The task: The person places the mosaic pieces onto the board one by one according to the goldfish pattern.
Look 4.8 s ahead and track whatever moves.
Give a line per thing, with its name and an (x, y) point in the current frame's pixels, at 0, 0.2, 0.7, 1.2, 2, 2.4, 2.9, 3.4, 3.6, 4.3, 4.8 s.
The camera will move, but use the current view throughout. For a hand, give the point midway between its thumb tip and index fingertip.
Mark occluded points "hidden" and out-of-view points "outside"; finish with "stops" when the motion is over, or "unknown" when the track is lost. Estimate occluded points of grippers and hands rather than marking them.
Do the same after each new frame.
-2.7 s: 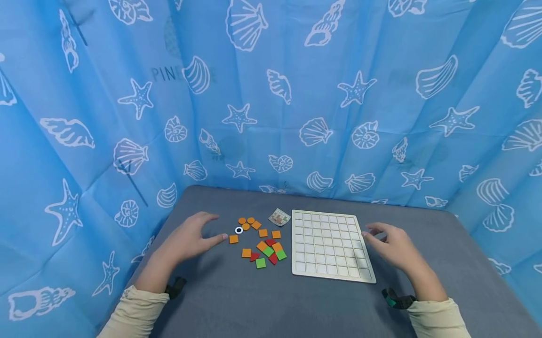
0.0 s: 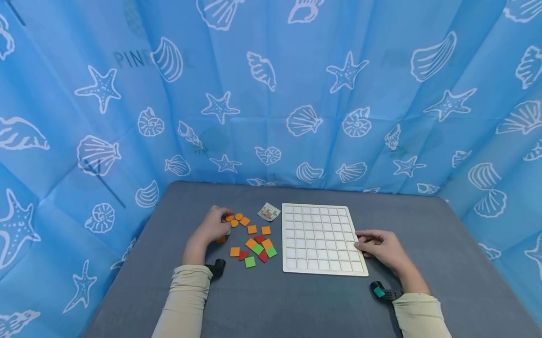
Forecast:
orange round mosaic piece: (229, 218) (230, 218) (228, 219) (226, 221) (263, 212) (283, 217) (289, 221) stops
left hand: (236, 219) (234, 219) (236, 219) (234, 220) (273, 213) (291, 217) (296, 221) (297, 222) (297, 222) (292, 220) (262, 209)

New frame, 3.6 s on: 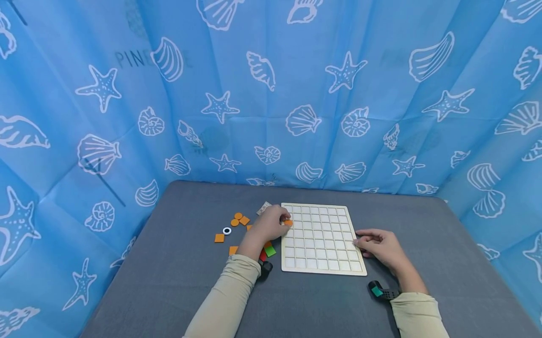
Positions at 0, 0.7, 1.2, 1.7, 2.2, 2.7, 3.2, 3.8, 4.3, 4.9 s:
orange round mosaic piece: (235, 223) (235, 223) (235, 223) (235, 223) (235, 223) (235, 222) (235, 222) (234, 221) (235, 219) (265, 223)
left hand: (296, 222) (291, 220) (261, 209) (241, 211) (241, 217) (242, 223) (242, 223) (241, 221) (243, 219) (273, 225)

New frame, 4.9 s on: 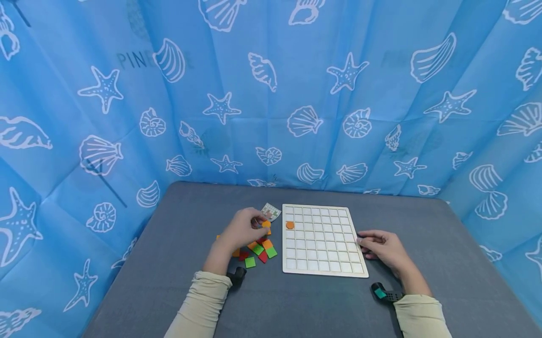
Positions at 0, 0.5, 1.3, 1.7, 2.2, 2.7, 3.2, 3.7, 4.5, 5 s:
orange round mosaic piece: (266, 224) (286, 238) (290, 243) stops
left hand: (274, 226) (294, 239) (298, 245) (298, 244) (298, 244) (298, 241) (271, 216) (249, 212) (246, 220) (246, 221)

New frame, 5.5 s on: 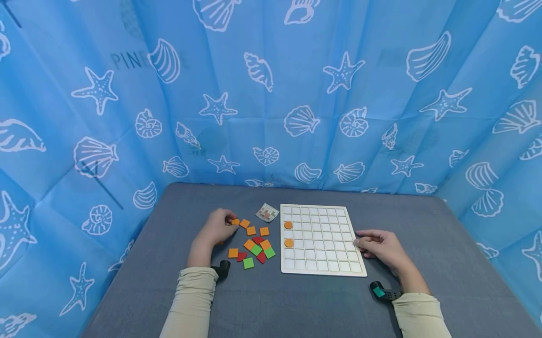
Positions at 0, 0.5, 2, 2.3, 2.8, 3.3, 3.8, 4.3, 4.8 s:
orange round mosaic piece: (235, 222) (239, 216) (269, 223) (280, 230) (295, 243) (300, 252) stops
left hand: (244, 222) (248, 218) (278, 224) (289, 232) (303, 245) (306, 253) (306, 254) (305, 255) (302, 248)

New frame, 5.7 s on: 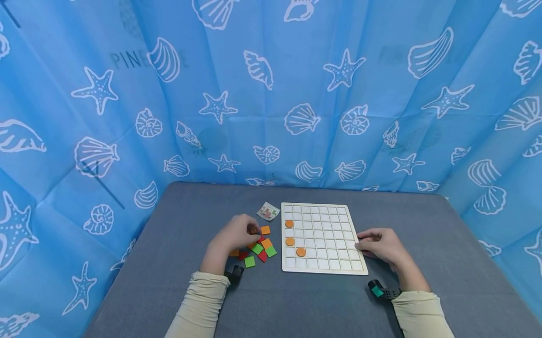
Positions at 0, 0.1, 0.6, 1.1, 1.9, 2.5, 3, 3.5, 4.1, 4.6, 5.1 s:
red quarter-circle mosaic piece: (259, 238) (259, 238) (259, 238) (259, 240) (259, 234) (269, 233) (287, 239) (304, 249) stops
left hand: (266, 237) (266, 238) (267, 241) (266, 242) (267, 232) (275, 232) (293, 236) (310, 246) (305, 246) (308, 250) (309, 252)

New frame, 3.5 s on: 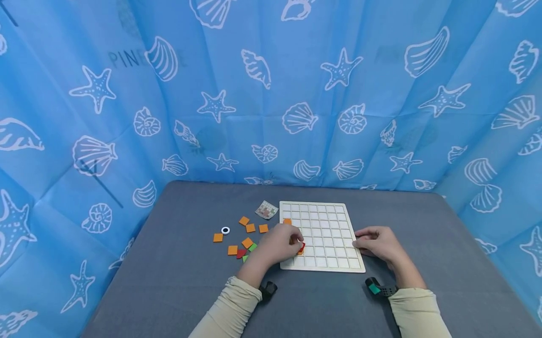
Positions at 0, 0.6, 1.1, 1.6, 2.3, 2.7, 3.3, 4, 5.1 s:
left hand: (307, 244) (303, 245) (306, 248) (307, 250) (311, 251) (314, 251) (316, 251) (306, 241) (230, 223)

